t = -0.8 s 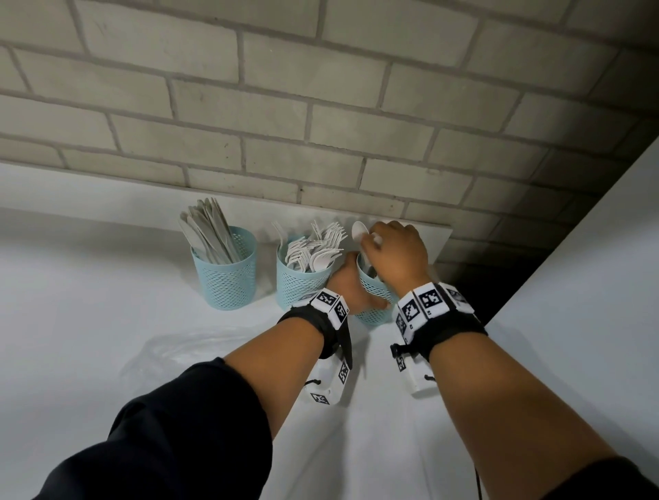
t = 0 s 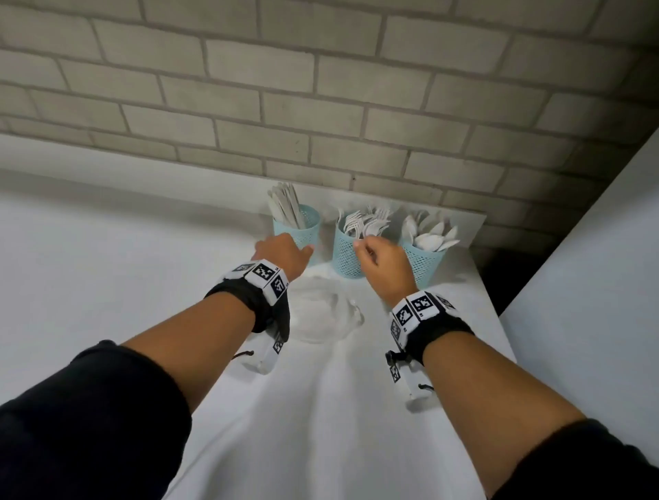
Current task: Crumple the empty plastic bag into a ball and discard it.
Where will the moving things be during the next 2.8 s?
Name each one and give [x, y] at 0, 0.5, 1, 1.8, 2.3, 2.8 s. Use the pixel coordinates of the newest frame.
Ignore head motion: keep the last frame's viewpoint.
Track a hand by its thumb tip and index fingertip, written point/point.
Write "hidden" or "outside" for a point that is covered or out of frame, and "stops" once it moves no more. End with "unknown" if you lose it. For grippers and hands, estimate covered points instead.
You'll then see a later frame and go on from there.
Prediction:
clear plastic bag: [320, 311] [303, 307] [334, 300] hidden hidden [363, 293]
left hand: [310, 243]/[285, 250] [312, 247]/[298, 267] [332, 246]/[325, 263] [335, 239]/[343, 258] [343, 250]/[338, 261] [349, 248]/[342, 256]
right hand: [357, 242]/[361, 261] [315, 259]/[300, 279] [345, 247]/[320, 274] [345, 243]/[326, 265] [358, 243]/[332, 261] [362, 242]/[331, 269]

